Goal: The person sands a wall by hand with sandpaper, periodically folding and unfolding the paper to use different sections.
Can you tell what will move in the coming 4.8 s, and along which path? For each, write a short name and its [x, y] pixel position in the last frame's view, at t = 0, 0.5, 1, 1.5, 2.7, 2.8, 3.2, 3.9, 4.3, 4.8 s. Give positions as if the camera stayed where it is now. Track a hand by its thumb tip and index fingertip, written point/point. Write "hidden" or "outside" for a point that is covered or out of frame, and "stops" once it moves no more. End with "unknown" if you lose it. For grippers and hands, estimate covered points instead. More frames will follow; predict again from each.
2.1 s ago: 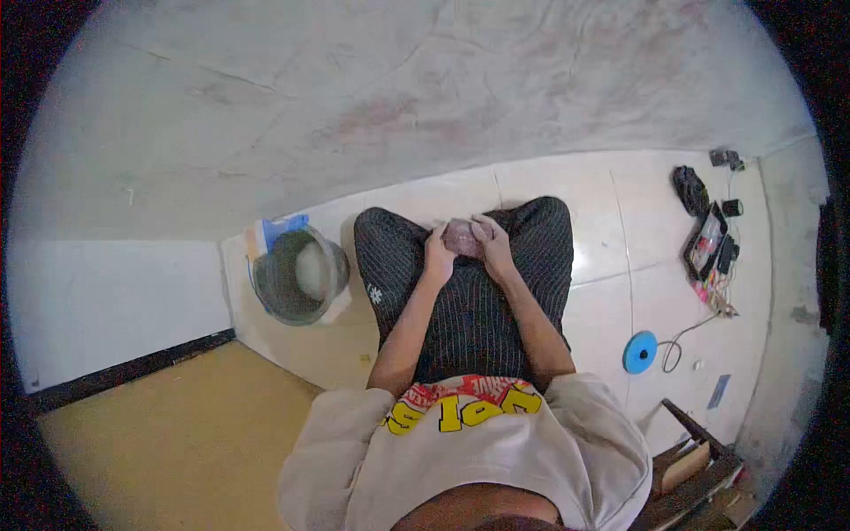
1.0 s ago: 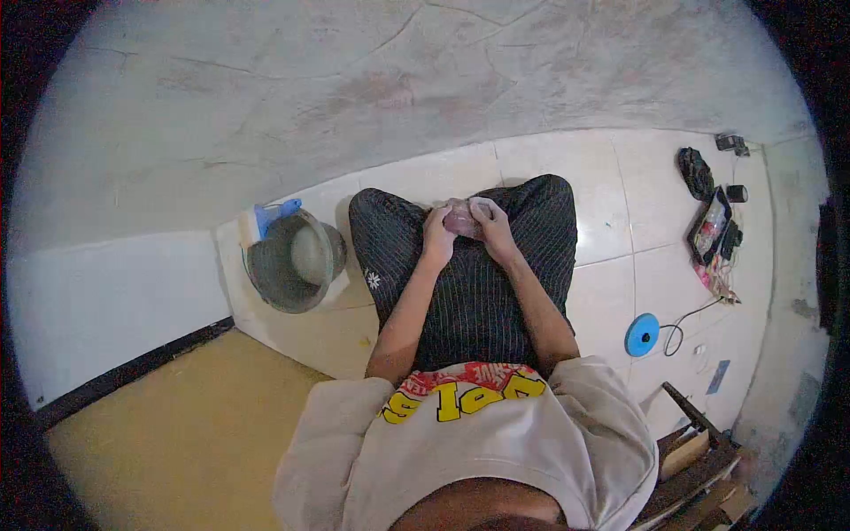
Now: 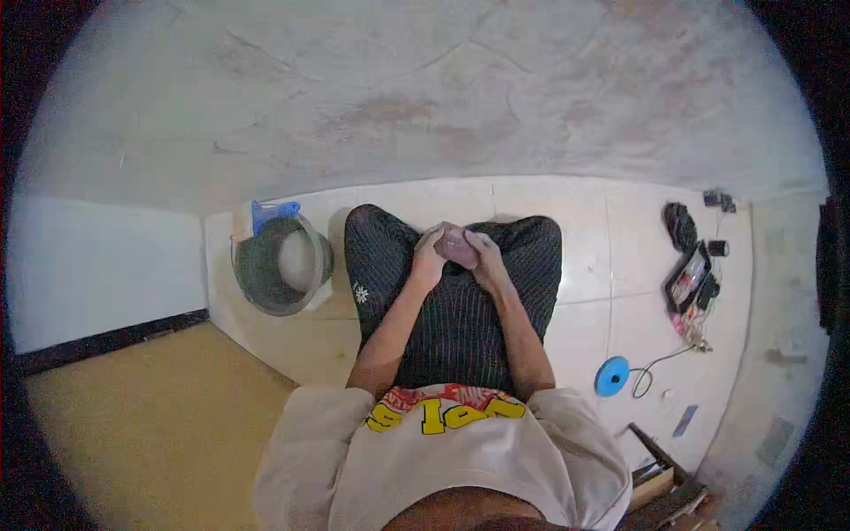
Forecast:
right hand: [468, 231]/[462, 230] [450, 240]/[444, 233] [460, 235]/[451, 232] stops

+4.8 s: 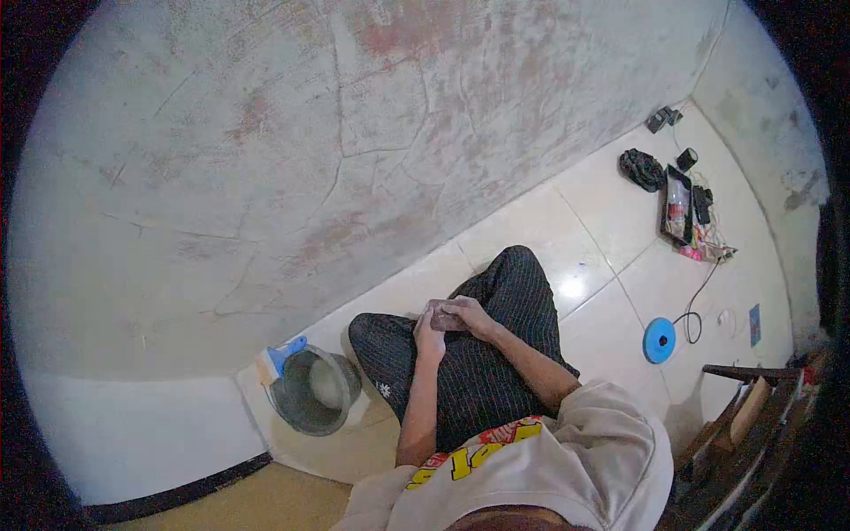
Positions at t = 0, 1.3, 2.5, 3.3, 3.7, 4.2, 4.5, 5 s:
folded sandpaper: [445, 317] [444, 308] [447, 313] [446, 302] [517, 174] outside outside outside
left hand: [436, 311]/[436, 300] [271, 352]/[243, 333] unknown
right hand: [443, 303]/[441, 304] [447, 294]/[444, 295] [448, 297]/[448, 305] [449, 296]/[444, 292] [515, 165]/[510, 162] outside outside outside

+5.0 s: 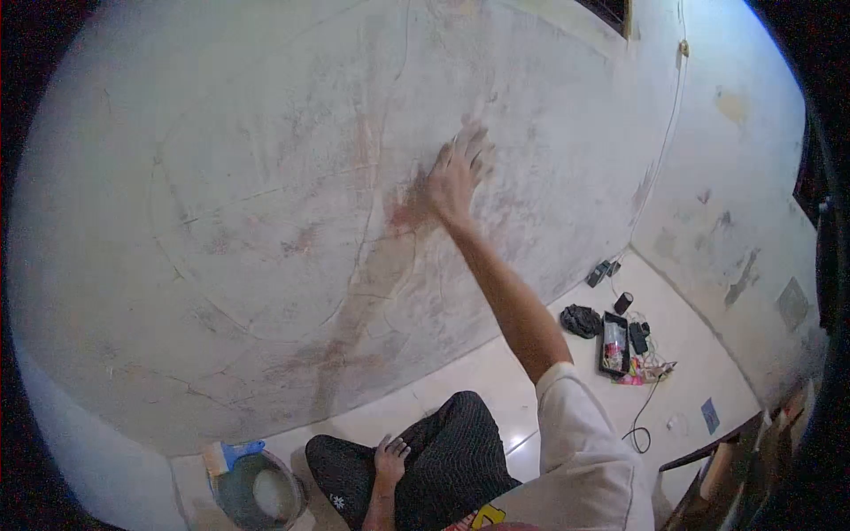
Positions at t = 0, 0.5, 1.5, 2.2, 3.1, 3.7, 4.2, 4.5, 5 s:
folded sandpaper: [470, 149] [488, 138] [476, 188] [476, 188] [484, 166] [493, 127] [480, 149] [479, 165] [493, 123]
right hand: [444, 142]/[474, 123] [463, 144]/[476, 123] [455, 192]/[462, 165] [457, 196]/[464, 170] [467, 170]/[469, 143] [467, 131]/[483, 107] [456, 151]/[470, 126] [458, 170]/[466, 143] [468, 129]/[477, 105]

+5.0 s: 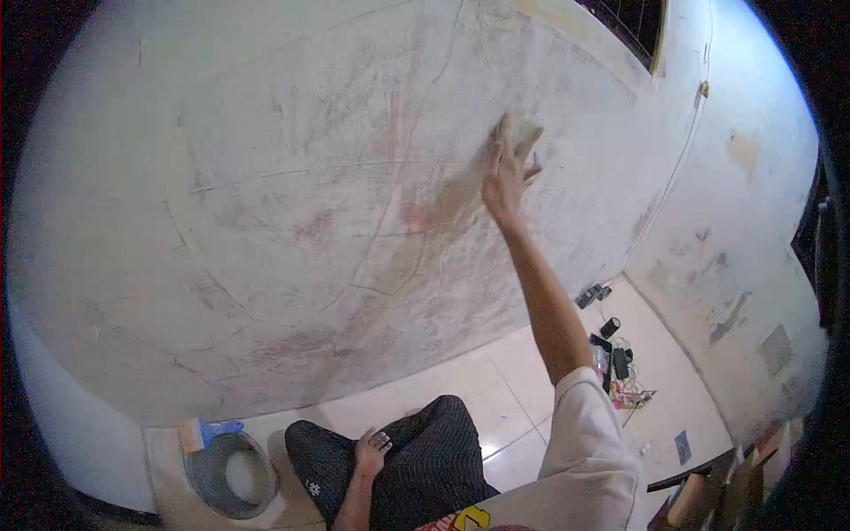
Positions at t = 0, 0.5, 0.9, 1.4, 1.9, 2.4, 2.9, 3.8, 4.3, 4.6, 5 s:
folded sandpaper: [519, 139] [513, 135] [483, 199] [501, 177] [501, 160] [497, 172] [508, 157] [508, 161] [511, 162] [512, 154] [511, 147]
right hand: [495, 141]/[505, 119] [494, 140]/[505, 119] [462, 204]/[472, 185] [487, 172]/[497, 156] [477, 167]/[491, 147] [473, 176]/[486, 154] [487, 169]/[492, 147] [489, 176]/[497, 148] [490, 174]/[497, 148] [493, 166]/[498, 144] [489, 161]/[493, 138]

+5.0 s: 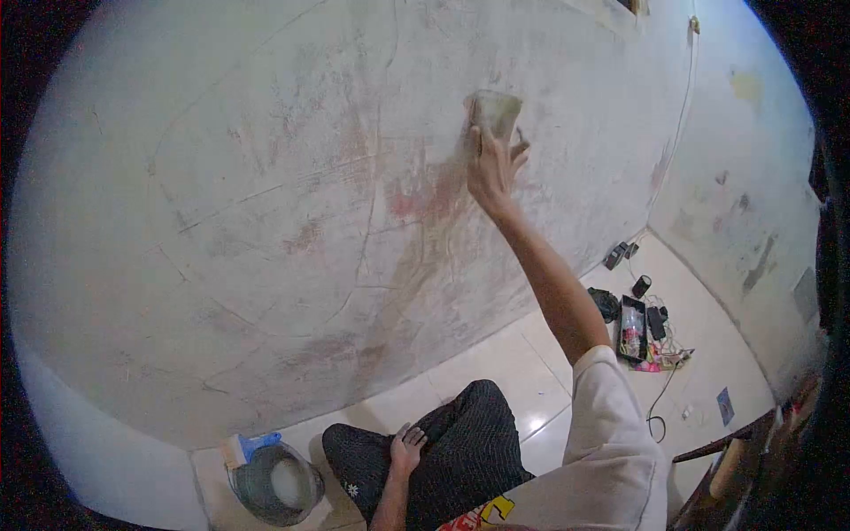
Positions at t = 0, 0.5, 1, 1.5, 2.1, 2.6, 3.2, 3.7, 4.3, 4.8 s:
folded sandpaper: [495, 114] [503, 95] [507, 111] [493, 141] [488, 143] [492, 141] [489, 146] [509, 105] [508, 72] [505, 87]
right hand: [474, 133]/[475, 109] [477, 112]/[481, 96] [482, 116]/[486, 92] [471, 150]/[477, 120] [468, 152]/[474, 125] [473, 151]/[473, 121] [474, 158]/[474, 127] [490, 120]/[488, 94] [485, 88]/[487, 62] [481, 101]/[490, 80]

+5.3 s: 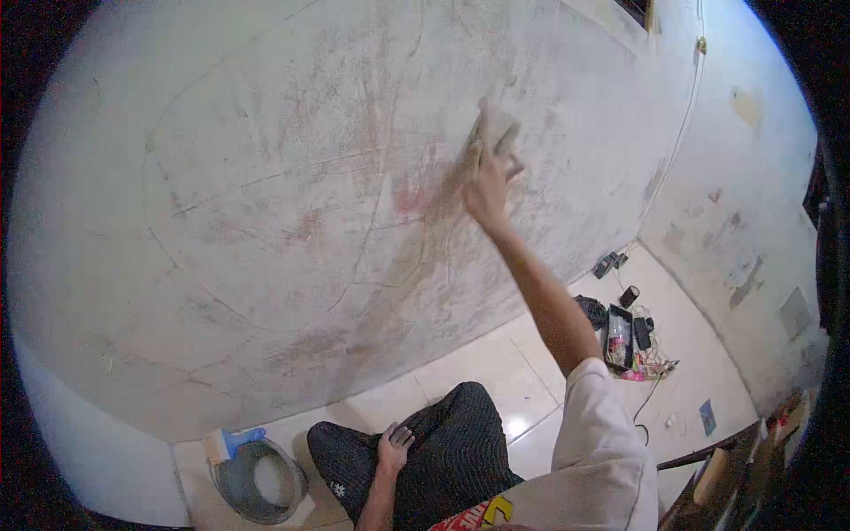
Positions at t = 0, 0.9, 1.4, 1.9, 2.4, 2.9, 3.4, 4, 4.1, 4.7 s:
folded sandpaper: [497, 131] [506, 113] [530, 86] [524, 119] [491, 181] [403, 427] [403, 425] [414, 416] [412, 418] [476, 334]
left hand: [389, 425]/[395, 419] [388, 424]/[396, 419] [388, 428]/[395, 421] [388, 428]/[393, 422] [385, 427]/[392, 421] [388, 424]/[396, 420] [407, 434]/[400, 422] [407, 417]/[405, 411] [404, 420]/[399, 409] [399, 406]/[387, 381]
right hand: [475, 137]/[486, 115] [489, 108]/[503, 90] [508, 93]/[518, 83] [508, 115]/[516, 89] [481, 203]/[484, 172] [416, 403]/[413, 410] [413, 407]/[407, 410] [418, 405]/[406, 407] [415, 408]/[402, 410] [500, 339]/[480, 330]

